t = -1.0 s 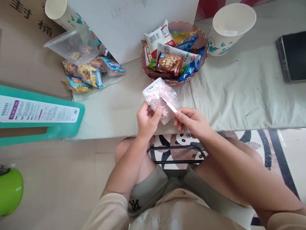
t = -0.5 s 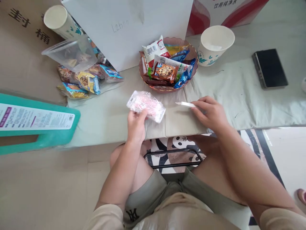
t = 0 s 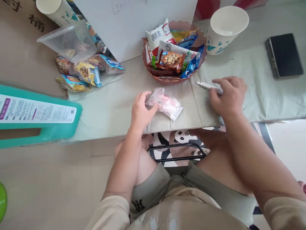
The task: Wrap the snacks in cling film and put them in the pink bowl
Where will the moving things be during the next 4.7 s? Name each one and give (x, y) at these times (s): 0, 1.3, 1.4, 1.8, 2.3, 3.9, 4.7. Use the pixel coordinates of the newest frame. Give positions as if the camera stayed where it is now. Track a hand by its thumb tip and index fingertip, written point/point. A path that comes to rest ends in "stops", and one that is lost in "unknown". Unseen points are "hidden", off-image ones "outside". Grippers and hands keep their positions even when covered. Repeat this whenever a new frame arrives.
pink snack packet: (166, 104) (172, 105) (169, 105) (170, 106) (170, 106) hidden (177, 34)
clear cling film sheet: (164, 103) (164, 104) (161, 104) (163, 102) (163, 102) (170, 110) (172, 108)
left hand: (154, 104)/(151, 95) (147, 91)/(146, 94) (145, 86)/(141, 90) (153, 102)/(147, 100) (154, 123)/(151, 127) (144, 90)/(144, 95) (150, 87)/(149, 94)
right hand: (209, 90)/(208, 84) (189, 106)/(183, 107) (184, 108)/(177, 107) (188, 103)/(179, 91) (191, 108)/(181, 95) unknown

